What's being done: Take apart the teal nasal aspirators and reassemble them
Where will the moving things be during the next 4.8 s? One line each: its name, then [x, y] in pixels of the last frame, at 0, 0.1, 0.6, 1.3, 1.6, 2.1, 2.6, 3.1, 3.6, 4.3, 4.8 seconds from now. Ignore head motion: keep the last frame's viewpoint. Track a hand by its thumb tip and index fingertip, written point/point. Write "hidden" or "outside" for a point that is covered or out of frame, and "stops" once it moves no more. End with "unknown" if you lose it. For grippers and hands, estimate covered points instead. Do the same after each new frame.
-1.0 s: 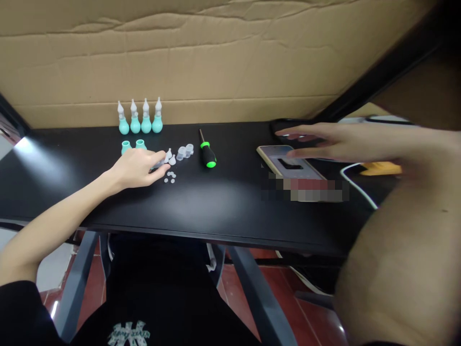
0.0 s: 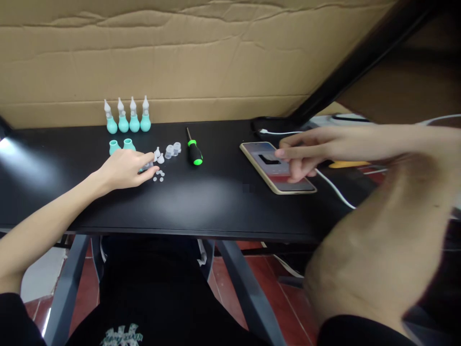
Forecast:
left hand: [154, 168]/[144, 168] [154, 168]/[144, 168] [154, 168]/[144, 168] [154, 168]/[145, 168] [154, 168]/[145, 168] [154, 168]/[143, 170] [154, 164]/[144, 166] [149, 158]/[143, 156] [156, 170]/[162, 142] [162, 177]/[152, 161] [163, 174]/[151, 159]
right hand: [266, 159]/[281, 167] [264, 162]/[277, 169] [260, 159]/[278, 165] [258, 148]/[275, 156] [257, 155]/[282, 164] [246, 145]/[271, 154] [248, 131]/[250, 135] [175, 147]/[175, 151] [150, 169]/[145, 172] [158, 159]/[151, 159] [161, 157]/[150, 156]

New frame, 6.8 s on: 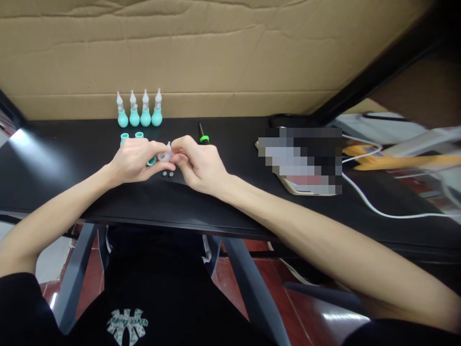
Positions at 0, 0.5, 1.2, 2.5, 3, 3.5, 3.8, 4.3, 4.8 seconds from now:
teal aspirator bulb: [151, 161] [150, 160] [147, 152] [145, 155] [143, 153] [147, 150] [146, 149] [143, 144] [144, 144]
clear plastic aspirator chamber: [164, 157] [164, 157] [162, 150] [158, 151] [157, 149] [165, 147] [166, 145] [195, 124] [197, 138]
left hand: [174, 173]/[166, 154] [174, 171]/[165, 157] [172, 160]/[160, 146] [164, 159]/[159, 149] [159, 153]/[159, 147] [173, 157]/[165, 147] [174, 156]/[167, 144] [169, 135]/[159, 141] [149, 139]/[162, 116]
right hand: [172, 157]/[169, 160] [167, 161]/[173, 164] [171, 148]/[166, 151] [184, 170]/[184, 173] [181, 157]/[178, 161] [171, 153]/[170, 153] [171, 155]/[173, 153] [192, 136]/[184, 126] [197, 142]/[191, 137]

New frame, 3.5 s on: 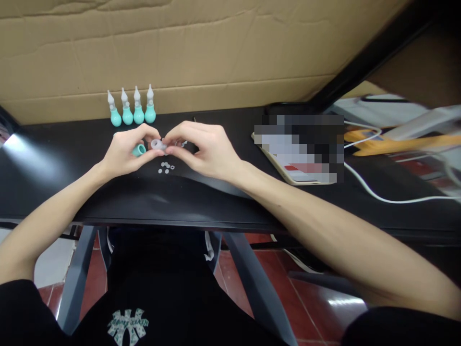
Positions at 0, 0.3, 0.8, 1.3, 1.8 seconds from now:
teal aspirator bulb: [139, 150] [138, 149] [134, 144] [137, 143] [147, 144]
clear plastic aspirator chamber: [157, 145] [158, 144] [187, 120] [191, 134] [191, 136]
left hand: [166, 155]/[157, 145] [166, 154]/[160, 142] [159, 134]/[151, 140] [141, 138]/[153, 114] [159, 143]/[156, 123]
right hand: [164, 152]/[163, 152] [164, 153]/[166, 151] [184, 133]/[176, 122] [192, 137]/[185, 133] [193, 138]/[184, 134]

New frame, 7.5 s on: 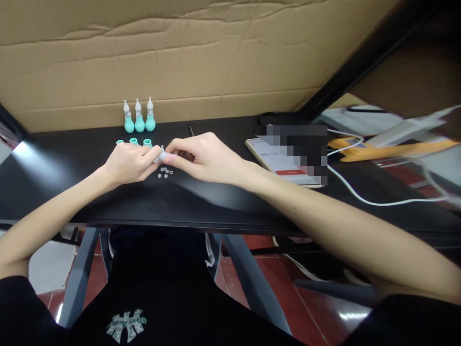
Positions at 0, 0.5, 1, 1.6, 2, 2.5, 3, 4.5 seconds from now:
teal nasal aspirator body with clear chamber: [153, 157] [155, 171] [156, 169] [145, 155] [146, 156] [147, 157] [147, 158] [141, 158]
white aspirator nozzle tip: [166, 157] [169, 169] [172, 169] [174, 157] [171, 157] [169, 142] [161, 141] hidden
left hand: [159, 159]/[149, 162] [163, 174]/[150, 174] [160, 172]/[152, 169] [150, 158]/[142, 155] [152, 158]/[142, 158] [153, 159]/[144, 159] [152, 159]/[142, 161] [148, 157]/[139, 161]
right hand: [162, 158]/[168, 164] [168, 171]/[168, 180] [167, 174]/[165, 170] [178, 153]/[173, 159] [175, 156]/[168, 159] [175, 138]/[167, 141] [166, 135]/[159, 139] [153, 145]/[150, 148]

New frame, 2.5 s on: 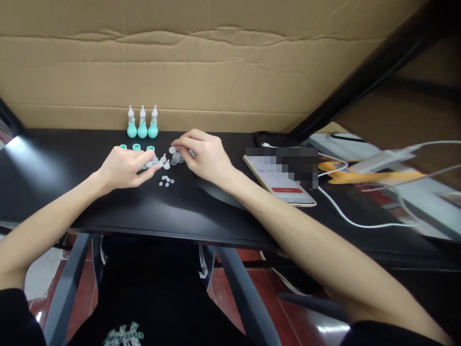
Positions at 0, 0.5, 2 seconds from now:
white aspirator nozzle tip: [173, 150] [163, 148] hidden
right hand: [179, 147]/[170, 149] [169, 143]/[162, 146] [155, 151]/[152, 154]

